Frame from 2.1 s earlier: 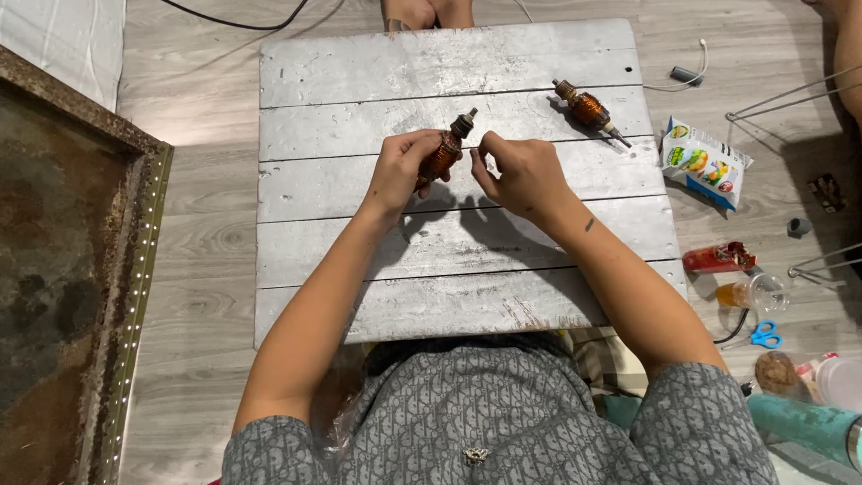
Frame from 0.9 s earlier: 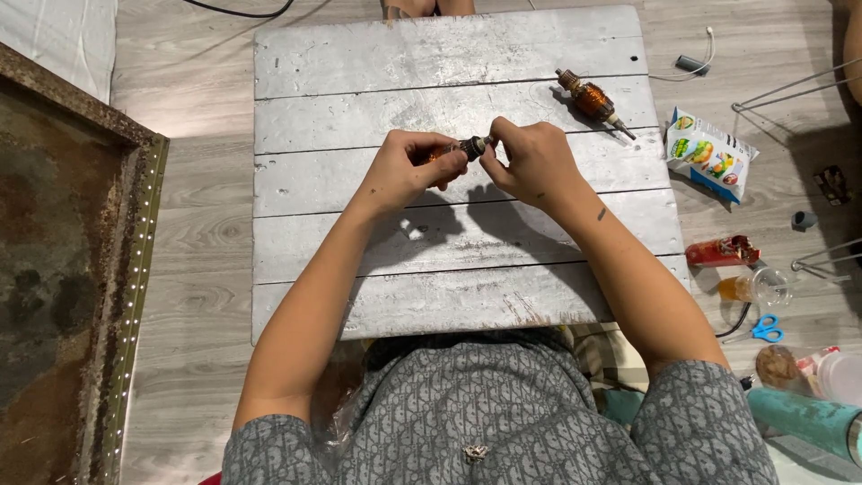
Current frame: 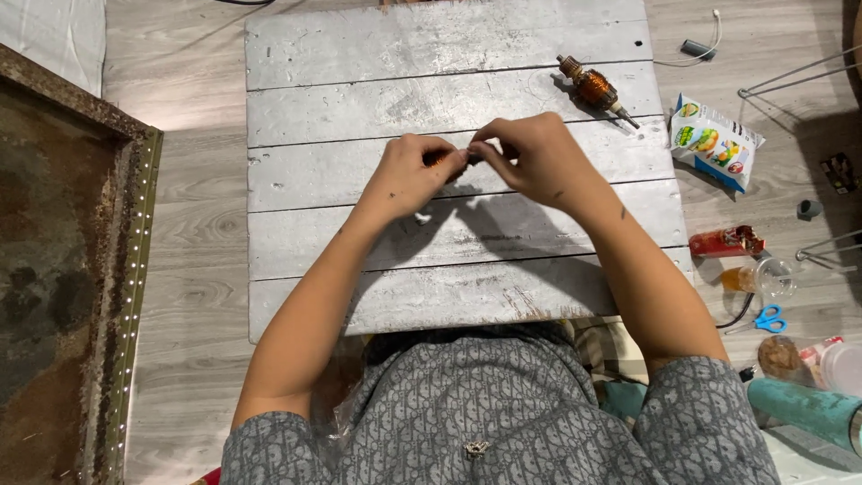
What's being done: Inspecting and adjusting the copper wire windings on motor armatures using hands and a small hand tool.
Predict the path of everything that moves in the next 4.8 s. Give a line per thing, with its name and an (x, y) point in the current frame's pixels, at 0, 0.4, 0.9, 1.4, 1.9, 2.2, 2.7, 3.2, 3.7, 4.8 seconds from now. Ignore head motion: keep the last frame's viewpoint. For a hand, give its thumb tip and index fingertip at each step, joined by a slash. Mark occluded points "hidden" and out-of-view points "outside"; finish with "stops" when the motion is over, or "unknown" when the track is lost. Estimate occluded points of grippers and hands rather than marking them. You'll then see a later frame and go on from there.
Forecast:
copper-wound motor armature: (438, 162) (428, 144) (430, 155) (435, 180) (424, 149) (432, 182) (425, 162) (431, 188) (425, 161) (409, 159)
left hand: (463, 155)/(459, 163) (440, 124)/(444, 150) (442, 131)/(454, 149) (459, 166)/(455, 184) (437, 123)/(443, 152) (456, 179)/(458, 188) (438, 140)/(437, 170) (450, 178)/(452, 193) (440, 141)/(433, 172) (427, 128)/(417, 175)
right hand: (476, 144)/(474, 143) (470, 155)/(463, 149) (480, 142)/(474, 141) (482, 151)/(473, 148) (469, 156)/(465, 159) (491, 135)/(487, 141) (464, 176)/(467, 182) (481, 160)/(476, 164) (468, 160)/(456, 164) (459, 166)/(463, 170)

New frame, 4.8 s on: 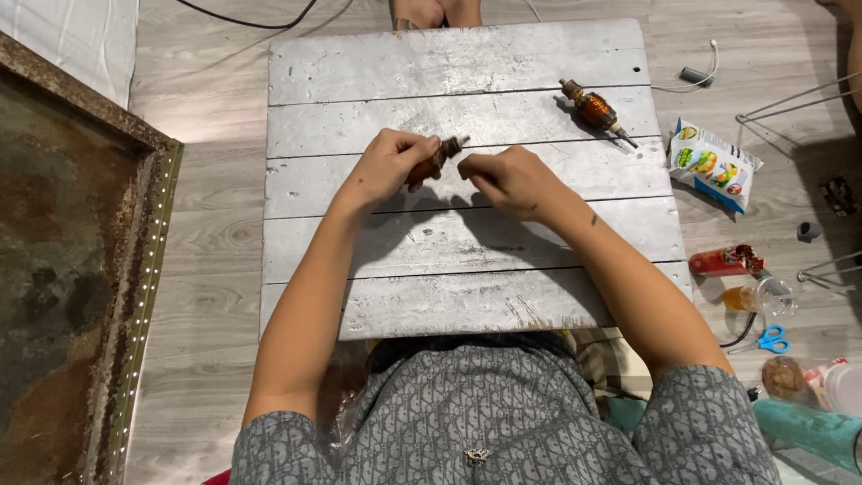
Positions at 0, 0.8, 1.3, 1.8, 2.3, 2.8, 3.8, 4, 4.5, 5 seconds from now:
copper-wound motor armature: (424, 166) (420, 173) (429, 192) (427, 216) (419, 168) (432, 176) (433, 188) (437, 204) (431, 186) (437, 197)
left hand: (442, 137)/(431, 181) (438, 146)/(424, 186) (449, 178)/(442, 200) (445, 208)/(434, 229) (434, 143)/(430, 178) (451, 162)/(446, 191) (450, 166)/(445, 197) (461, 188)/(449, 214) (449, 165)/(446, 199) (451, 174)/(442, 205)
right hand: (471, 174)/(474, 178) (465, 185)/(467, 195) (467, 185)/(466, 196) (472, 168)/(468, 177) (461, 186)/(460, 193) (466, 181)/(462, 184) (480, 172)/(469, 171) (480, 164)/(474, 168) (476, 171)/(462, 173) (480, 166)/(480, 176)

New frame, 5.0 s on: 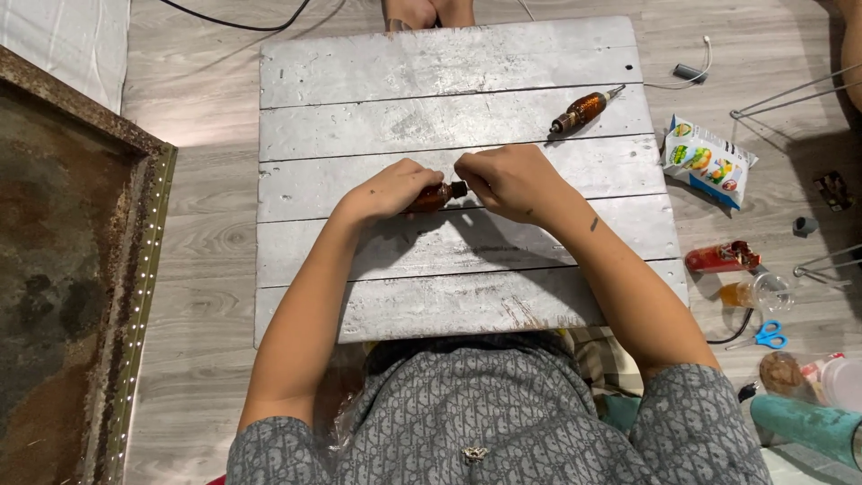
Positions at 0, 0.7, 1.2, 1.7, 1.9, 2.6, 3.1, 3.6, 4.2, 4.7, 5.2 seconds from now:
copper-wound motor armature: (428, 198) (422, 195) (412, 175) (422, 195) (425, 198) (421, 202) (389, 159) (385, 143) (397, 152) (388, 159) (397, 194)
copper-wound motor armature: (583, 110) (575, 117) (553, 138) (559, 147) (547, 137) (548, 149) (545, 176) (542, 171) (541, 170) (537, 168) hidden
left hand: (442, 175)/(433, 206) (426, 189)/(443, 202) (427, 172)/(423, 180) (426, 192)/(446, 201) (436, 198)/(434, 204) (434, 204)/(434, 211) (389, 151)/(408, 156) (390, 138)/(400, 152) (403, 144)/(413, 159) (396, 156)/(402, 169) (409, 192)/(412, 203)
right hand: (470, 167)/(470, 177) (474, 174)/(466, 179) (464, 167)/(457, 175) (470, 153)/(465, 163) (464, 159)/(463, 170) (472, 139)/(464, 147) (447, 156)/(438, 161) (441, 161)/(437, 167) (443, 164)/(440, 170) (434, 151)/(426, 155) (436, 159)/(429, 166)

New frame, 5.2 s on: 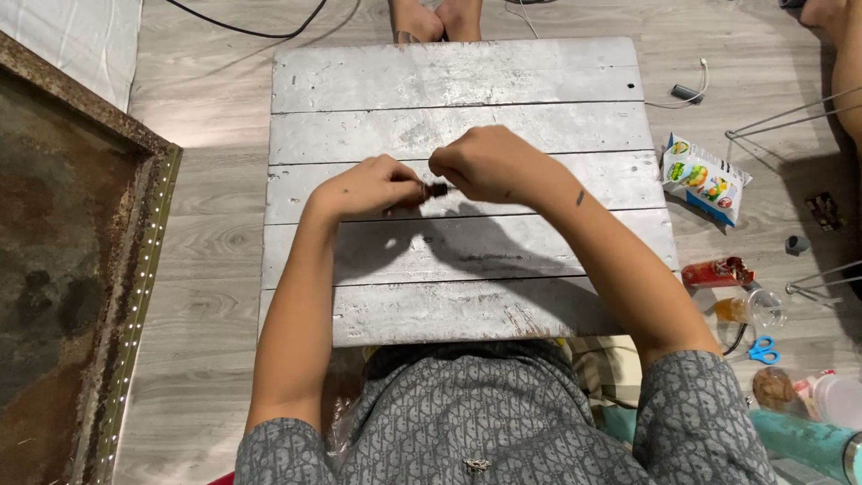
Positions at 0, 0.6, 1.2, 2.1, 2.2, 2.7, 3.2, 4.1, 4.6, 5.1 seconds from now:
copper-wound motor armature: (407, 197) (417, 186) (426, 210) (421, 148) (415, 142) (377, 121) (316, 102) (389, 127) (432, 149) (442, 190)
copper-wound motor armature: hidden hidden hidden hidden (510, 193) (514, 187) (538, 172) (573, 156) stops
left hand: (418, 196)/(421, 206) (430, 190)/(425, 193) (437, 207)/(440, 223) (436, 124)/(436, 154) (423, 114)/(431, 144) (374, 88)/(391, 105) (285, 69)/(319, 76) (400, 98)/(408, 127) (463, 144)/(455, 164) (466, 204)/(457, 205)
right hand: (447, 164)/(439, 170) (460, 162)/(453, 170) (461, 161)/(462, 173) (467, 194)/(466, 160) (477, 209)/(476, 171) (493, 199)/(498, 170) (518, 184)/(526, 164) (447, 168)/(469, 91) (471, 154)/(492, 175) (481, 147)/(471, 145)

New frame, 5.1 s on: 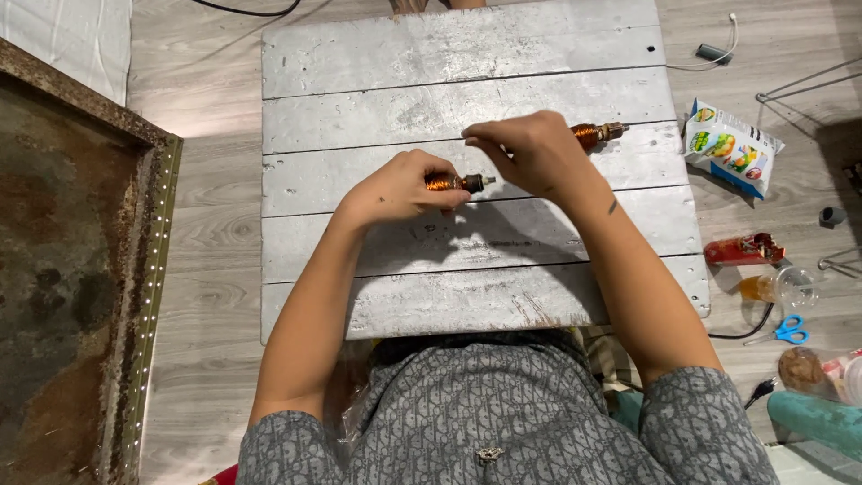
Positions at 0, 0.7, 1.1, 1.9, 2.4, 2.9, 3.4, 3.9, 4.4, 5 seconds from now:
copper-wound motor armature: (438, 183) (417, 189) (400, 122) (408, 175) (405, 148) (399, 138) (400, 150) (406, 174) (410, 186) (417, 171)
left hand: (463, 197)/(455, 198) (435, 179)/(443, 201) (418, 111)/(426, 114) (424, 177)/(427, 193) (422, 144)/(424, 164) (422, 140)/(414, 161) (423, 159)/(412, 162) (420, 184)/(416, 190) (425, 193)/(434, 197) (435, 185)/(429, 195)
right hand: (477, 135)/(466, 134) (483, 125)/(481, 132) (464, 159)/(457, 162) (460, 138)/(452, 146) (471, 141)/(459, 149) (466, 157)/(451, 161) (457, 165)/(441, 168) (462, 140)/(453, 152) (460, 140)/(450, 146) (465, 147)/(460, 159)

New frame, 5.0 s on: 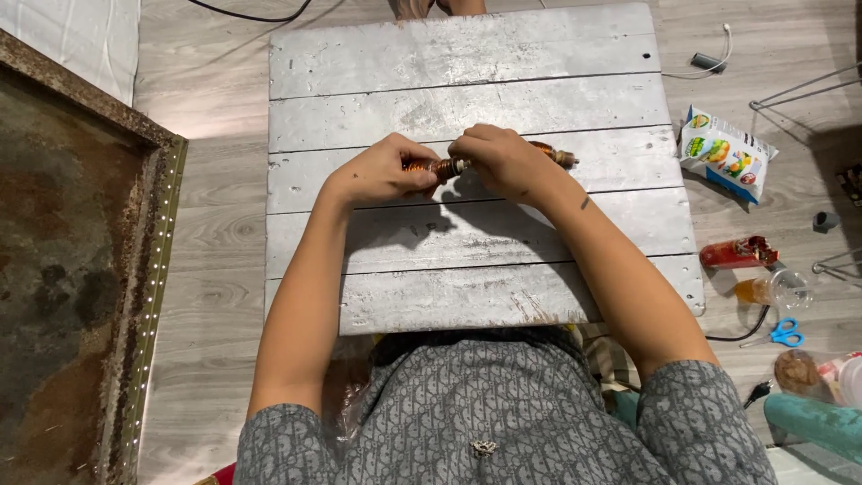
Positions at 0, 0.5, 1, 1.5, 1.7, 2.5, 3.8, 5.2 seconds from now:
copper-wound motor armature: (419, 170) (415, 166) (418, 141) (419, 130) (408, 120) (234, 106) (421, 125) (447, 192)
copper-wound motor armature: (537, 155) (537, 155) (537, 155) (513, 153) (508, 148) (608, 108) (615, 109) (615, 109)
left hand: (437, 183)/(430, 194) (439, 177)/(412, 188) (456, 135)/(424, 166) (449, 114)/(434, 151) (428, 96)/(426, 134) (197, 83)/(238, 91) (464, 125)/(445, 135) (459, 210)/(450, 188)
right hand: (467, 146)/(462, 159) (455, 150)/(460, 160) (459, 147)/(455, 147) (499, 177)/(497, 144) (495, 168)/(493, 132) (595, 121)/(605, 111) (443, 149)/(435, 68) (484, 151)/(482, 164)

